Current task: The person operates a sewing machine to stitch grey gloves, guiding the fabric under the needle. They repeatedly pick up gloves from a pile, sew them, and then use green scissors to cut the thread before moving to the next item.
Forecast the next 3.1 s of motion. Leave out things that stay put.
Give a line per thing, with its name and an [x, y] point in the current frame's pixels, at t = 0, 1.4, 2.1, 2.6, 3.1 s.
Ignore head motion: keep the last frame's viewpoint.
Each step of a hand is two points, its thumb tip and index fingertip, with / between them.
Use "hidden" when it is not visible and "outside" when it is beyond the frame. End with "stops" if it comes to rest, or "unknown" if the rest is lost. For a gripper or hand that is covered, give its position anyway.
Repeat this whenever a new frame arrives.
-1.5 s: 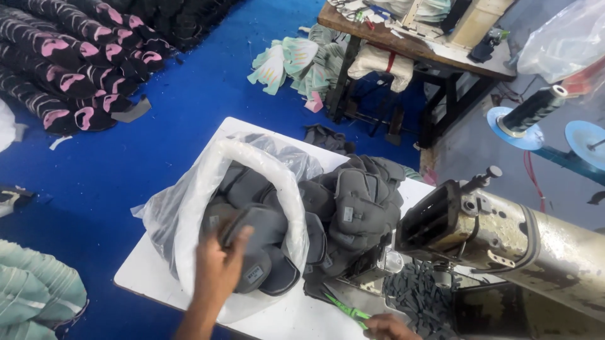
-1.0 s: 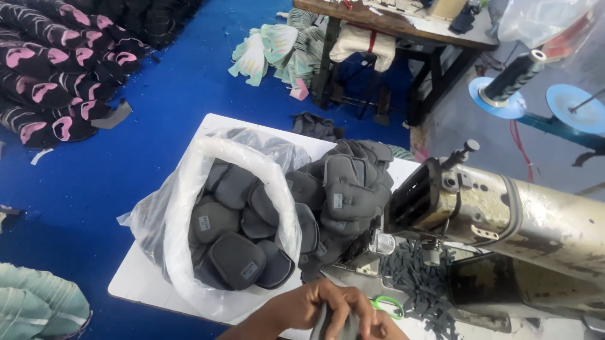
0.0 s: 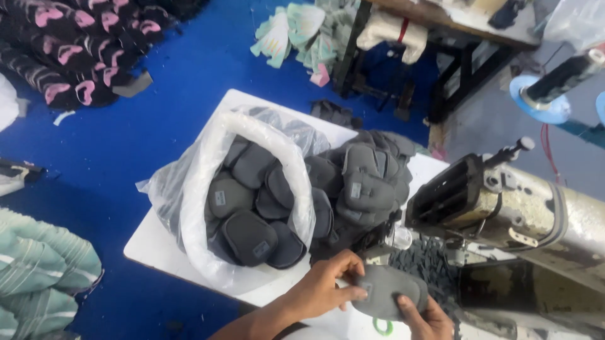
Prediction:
grey padded fabric piece with label: [389, 292] [383, 261] [395, 253] [386, 260] [381, 251]
left hand: [364, 294]/[360, 271] [364, 269]/[370, 251] [377, 266]/[377, 250] [369, 259]/[370, 244] [369, 245]/[369, 231]
right hand: [402, 299]/[403, 287] [387, 282]/[388, 267] [388, 275]/[400, 259] [400, 262]/[408, 243] [396, 249]/[402, 246]

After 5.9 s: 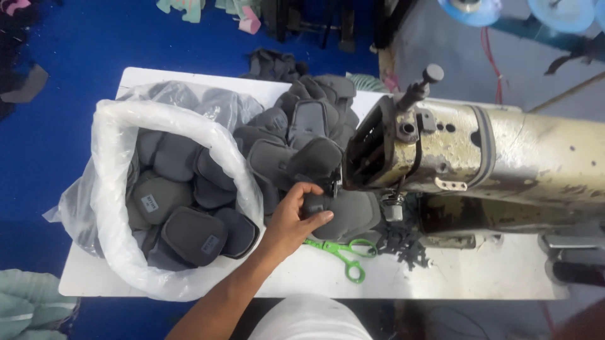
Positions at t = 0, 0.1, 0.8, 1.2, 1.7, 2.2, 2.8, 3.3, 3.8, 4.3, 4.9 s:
grey padded fabric piece with label: [342, 213] [340, 213] [339, 217] [344, 212] [345, 208] [344, 210] [339, 208] [340, 209] [334, 198] [341, 198] [344, 196]
left hand: [329, 213]/[322, 193] [329, 215]/[319, 196] [330, 223]/[332, 215] [334, 221]/[336, 214] [335, 215]/[336, 207] [333, 218]/[332, 208] [329, 219]/[327, 196] [334, 212]/[328, 198] [334, 192]/[328, 177] [329, 190]/[329, 173] [334, 191]/[330, 176]

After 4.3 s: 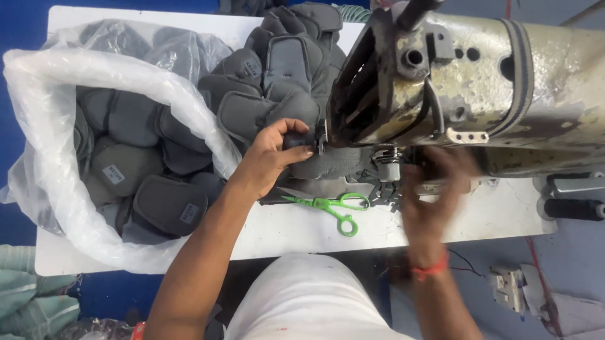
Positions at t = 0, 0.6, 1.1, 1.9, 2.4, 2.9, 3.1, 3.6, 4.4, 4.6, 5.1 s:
grey padded fabric piece with label: [324, 158] [328, 155] [329, 156] [307, 113] [301, 118] stops
grey padded fabric piece with label: [170, 205] [170, 205] [170, 205] [170, 205] [170, 205] [170, 205] [170, 205] [170, 205] [166, 207] [199, 229] [301, 215]
small dark grey fabric strip: hidden hidden hidden hidden hidden [411, 166] [420, 161] [359, 207] [370, 207] [375, 203] [364, 211]
left hand: [310, 150]/[309, 130] [316, 151]/[311, 133] [316, 154]/[318, 133] [296, 114]/[295, 94] [287, 162]/[281, 149] [317, 204]/[318, 197] [329, 208]/[330, 201] [354, 208]/[353, 198] [182, 228]/[155, 199] [161, 259]/[183, 240] [291, 234]/[295, 214]
right hand: [409, 166]/[434, 152] [522, 184]/[552, 175] unknown

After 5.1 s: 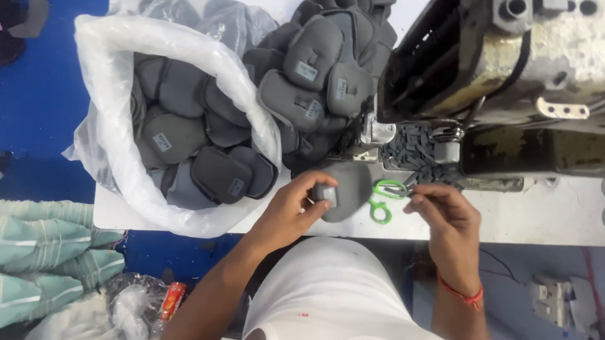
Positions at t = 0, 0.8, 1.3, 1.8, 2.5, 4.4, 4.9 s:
grey padded fabric piece with label: [340, 190] [370, 178] [368, 179] [370, 187] [361, 148] [378, 133] [372, 152]
small dark grey fabric strip: [408, 193] [360, 192] [362, 190] [357, 190] hidden hidden hidden
left hand: [330, 206]/[336, 187] [352, 202]/[353, 180] [353, 196]/[352, 181] [347, 193]/[344, 179] [355, 137]/[354, 124] [360, 118]/[365, 100] [351, 149]/[347, 129]
right hand: [420, 199]/[419, 189] [372, 200]/[380, 181] [372, 199]/[380, 180] [393, 176]/[401, 153] [393, 156]/[382, 137] unknown

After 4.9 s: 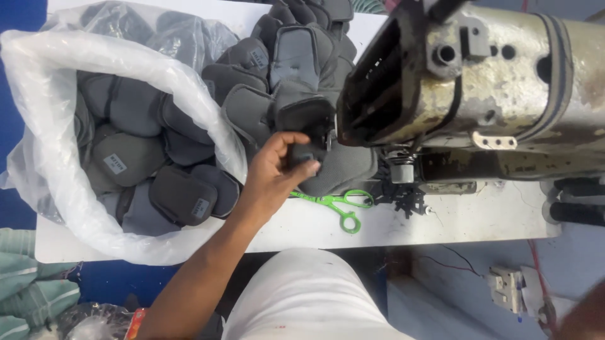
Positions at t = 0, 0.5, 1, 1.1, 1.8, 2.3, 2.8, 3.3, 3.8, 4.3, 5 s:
grey padded fabric piece with label: [336, 167] [326, 166] stops
left hand: [315, 165]/[310, 145] [300, 164]/[301, 153] [282, 155]/[310, 150] [288, 158]/[310, 151] [317, 178]/[319, 168] [316, 174]/[318, 163] [316, 175]/[315, 160] [314, 178]/[310, 147] [315, 170]/[312, 150] [317, 175]/[320, 160] [321, 174]/[321, 163]
right hand: [559, 247]/[585, 235] [297, 191]/[317, 163] [291, 179]/[310, 164] [304, 172]/[316, 166] [329, 177]/[333, 169] [327, 178]/[328, 167] [330, 173]/[333, 170] [338, 170]/[337, 168] [330, 175]/[332, 169] [330, 176]/[330, 169] [332, 171]/[334, 167]

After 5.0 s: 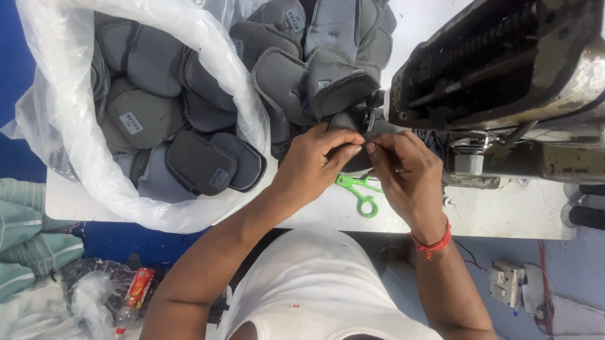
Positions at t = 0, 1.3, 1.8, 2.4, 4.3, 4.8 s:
grey padded fabric piece with label: [362, 142] [359, 144] [356, 144] [354, 133] [374, 128] [346, 73]
left hand: [358, 150]/[359, 138] [347, 154]/[350, 120] [351, 148]/[348, 120] [352, 126]/[351, 100] [359, 123]/[371, 95] [338, 86]/[347, 62]
right hand: [371, 148]/[373, 144] [376, 144]/[373, 144] [371, 143]/[369, 142] [371, 128]/[370, 119] unknown

